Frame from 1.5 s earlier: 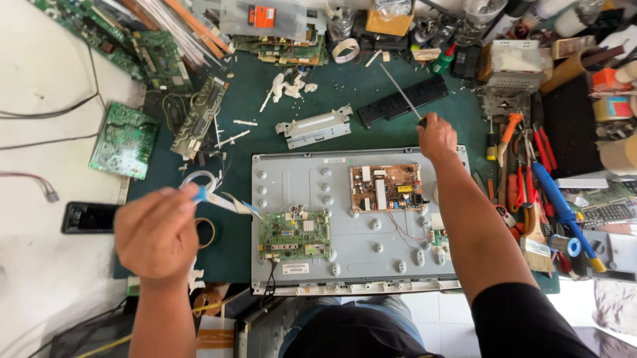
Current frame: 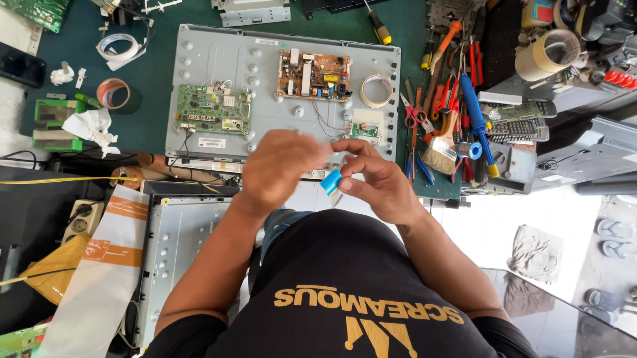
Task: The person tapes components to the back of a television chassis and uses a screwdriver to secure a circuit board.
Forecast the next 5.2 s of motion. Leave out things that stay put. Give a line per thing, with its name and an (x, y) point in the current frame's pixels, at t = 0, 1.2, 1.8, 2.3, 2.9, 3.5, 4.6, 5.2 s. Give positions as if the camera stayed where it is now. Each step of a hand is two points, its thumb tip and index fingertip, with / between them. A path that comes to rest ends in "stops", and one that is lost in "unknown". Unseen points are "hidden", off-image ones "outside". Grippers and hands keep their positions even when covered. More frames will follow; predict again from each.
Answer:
flat ribbon cable with blue ends: (334, 189) (338, 186) (343, 185) (365, 179) (334, 179) (302, 147) (356, 167) (364, 171)
left hand: (315, 163)/(325, 164) (322, 163)/(311, 139) (311, 163)/(300, 137) (339, 207)/(335, 168) (338, 193)/(335, 201) (279, 130)/(268, 125) (339, 213)/(330, 198) (360, 203)/(361, 176)
right hand: (343, 190)/(343, 188) (337, 187)/(342, 185) (347, 185)/(352, 183) (346, 192)/(349, 185) (337, 217)/(351, 201) (379, 197)/(381, 160) (365, 177)/(366, 182) (364, 185)/(364, 185)

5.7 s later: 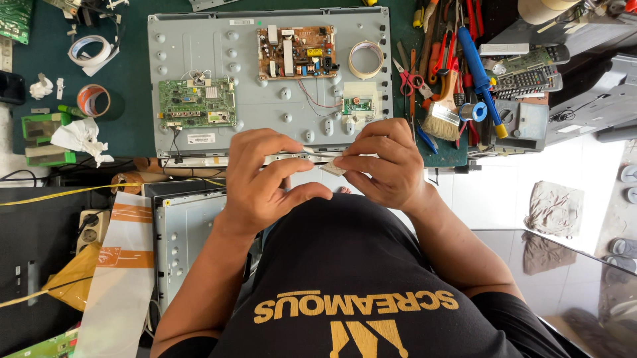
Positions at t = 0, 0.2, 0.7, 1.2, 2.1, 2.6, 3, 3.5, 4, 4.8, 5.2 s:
flat ribbon cable with blue ends: (333, 166) (325, 171) (320, 181) (309, 174) (255, 146) (244, 122) (235, 115) (234, 110) (263, 121) stops
left hand: (332, 192)/(308, 168) (334, 182)/(329, 160) (308, 170)/(297, 152) (303, 167)/(285, 148) (247, 138)/(233, 124) (235, 125)/(227, 120) (233, 117)/(226, 115) (228, 114)/(219, 111) (229, 113)/(222, 101) (234, 119)/(232, 105) (236, 120)/(232, 106)
right hand: (342, 168)/(340, 170) (333, 170)/(332, 174) (319, 177)/(327, 175) (312, 171)/(317, 168) (244, 143)/(248, 134) (231, 138)/(227, 109) (228, 120)/(224, 117) (235, 117)/(232, 117) (245, 109)/(244, 102) stops

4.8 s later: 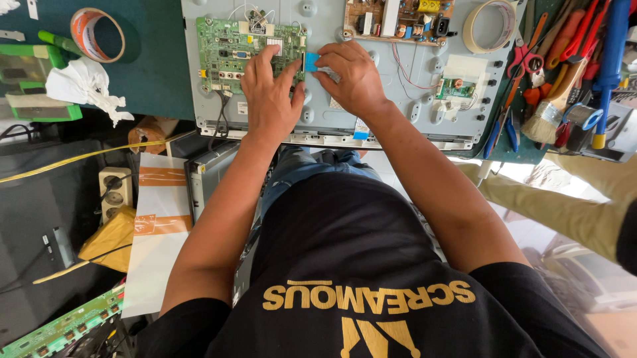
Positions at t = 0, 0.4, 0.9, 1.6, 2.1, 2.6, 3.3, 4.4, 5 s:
left hand: (300, 88)/(300, 69) (301, 88)/(300, 69) (300, 88)/(302, 69) (302, 88)/(300, 70) (302, 89)/(299, 71) (314, 106)/(310, 76) (316, 108)/(310, 66) (314, 107)/(305, 73) (310, 94)/(302, 65)
right hand: (312, 75)/(316, 69) (311, 76)/(316, 70) (312, 77)/(315, 71) (310, 76)/(314, 68) (309, 77)/(312, 69) (311, 75)/(312, 68) (314, 76)/(323, 70) (314, 86)/(319, 66) (388, 99)/(393, 93)

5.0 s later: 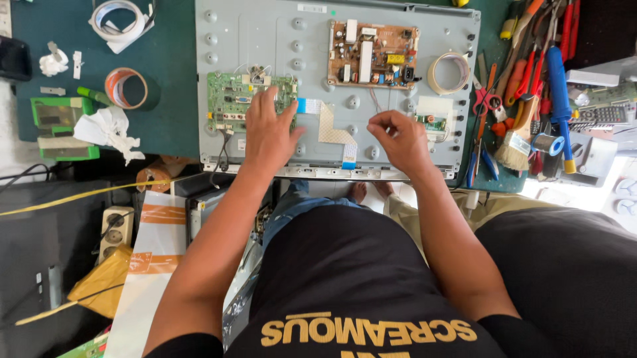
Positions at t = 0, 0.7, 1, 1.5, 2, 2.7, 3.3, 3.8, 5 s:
beige masking tape roll: (449, 74) (449, 74) (449, 74) (449, 74) (449, 74) (449, 74) (449, 74) (449, 74) (344, 168)
left hand: (303, 133)/(296, 110) (308, 172)/(304, 171) (313, 175)/(311, 172) (328, 159)/(321, 139) (335, 151)/(320, 122) (338, 152)/(317, 123) (333, 157)/(317, 124) (329, 156)/(320, 130) (347, 159)/(359, 146)
right hand: (370, 133)/(373, 129) (369, 158)/(371, 152) (368, 162)/(370, 158) (368, 160)/(367, 155) (349, 131)/(333, 114) (347, 130)/(329, 115) (349, 129)/(332, 113) (353, 130)/(339, 116) (396, 200)/(414, 156)

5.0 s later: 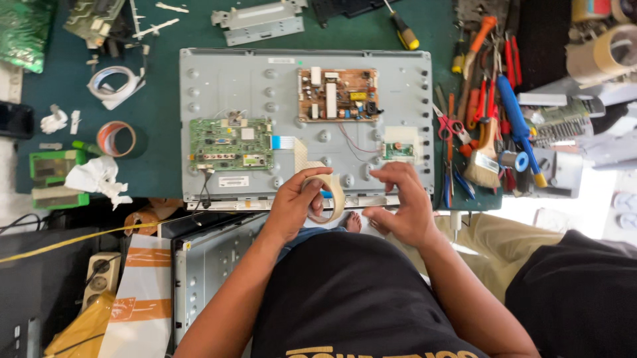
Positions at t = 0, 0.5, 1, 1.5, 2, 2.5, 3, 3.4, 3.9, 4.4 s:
beige masking tape roll: (323, 198) (341, 208) (339, 212) (334, 209) (325, 227) (300, 217) (302, 216) (321, 204) (309, 211) (309, 226)
red utility knife: (493, 99) (493, 99) (493, 99) (493, 99) (493, 99) (496, 95) (510, 103) (414, 160) (354, 193) (341, 189)
short strip of masking tape: hidden hidden hidden (351, 190) (339, 205) (302, 183) (301, 182) (322, 176) (312, 181) (315, 171)
left hand: (318, 187)/(328, 174) (326, 204)/(322, 189) (346, 219)/(332, 199) (346, 216)/(337, 200) (347, 221)/(348, 202) (304, 205)/(301, 183) (304, 205)/(299, 180) (331, 198)/(324, 162) (320, 211)/(315, 177) (322, 215)/(318, 176)
right hand: (362, 220)/(375, 177) (357, 200)/(359, 198) (352, 193)/(355, 192) (360, 179)/(360, 181) (365, 170)/(372, 138) (467, 127)/(490, 104) (514, 133)/(512, 119) (417, 186)/(405, 173) (357, 204)/(350, 188) (346, 202)/(343, 188)

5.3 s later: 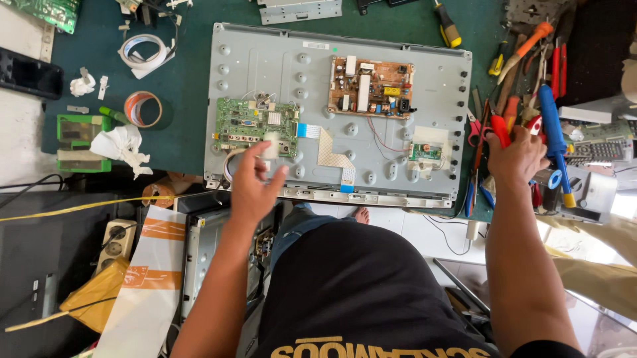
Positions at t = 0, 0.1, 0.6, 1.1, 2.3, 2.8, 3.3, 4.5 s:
short strip of masking tape: (271, 146) (297, 160) (321, 153) (329, 129) (324, 133) stops
left hand: (284, 174)/(270, 151) (304, 188)/(290, 158) (322, 189)/(312, 152) (324, 134)/(312, 129) (319, 145)/(308, 135) (319, 145)/(308, 135) (321, 146)/(307, 130) (341, 178)/(322, 141)
right hand: (490, 139)/(517, 135) (486, 132)/(509, 126) (328, 161)/(333, 152) (340, 132)/(345, 131) (334, 139)/(339, 140) (333, 140)/(338, 140) (330, 140)/(338, 139) (347, 163)/(332, 137)

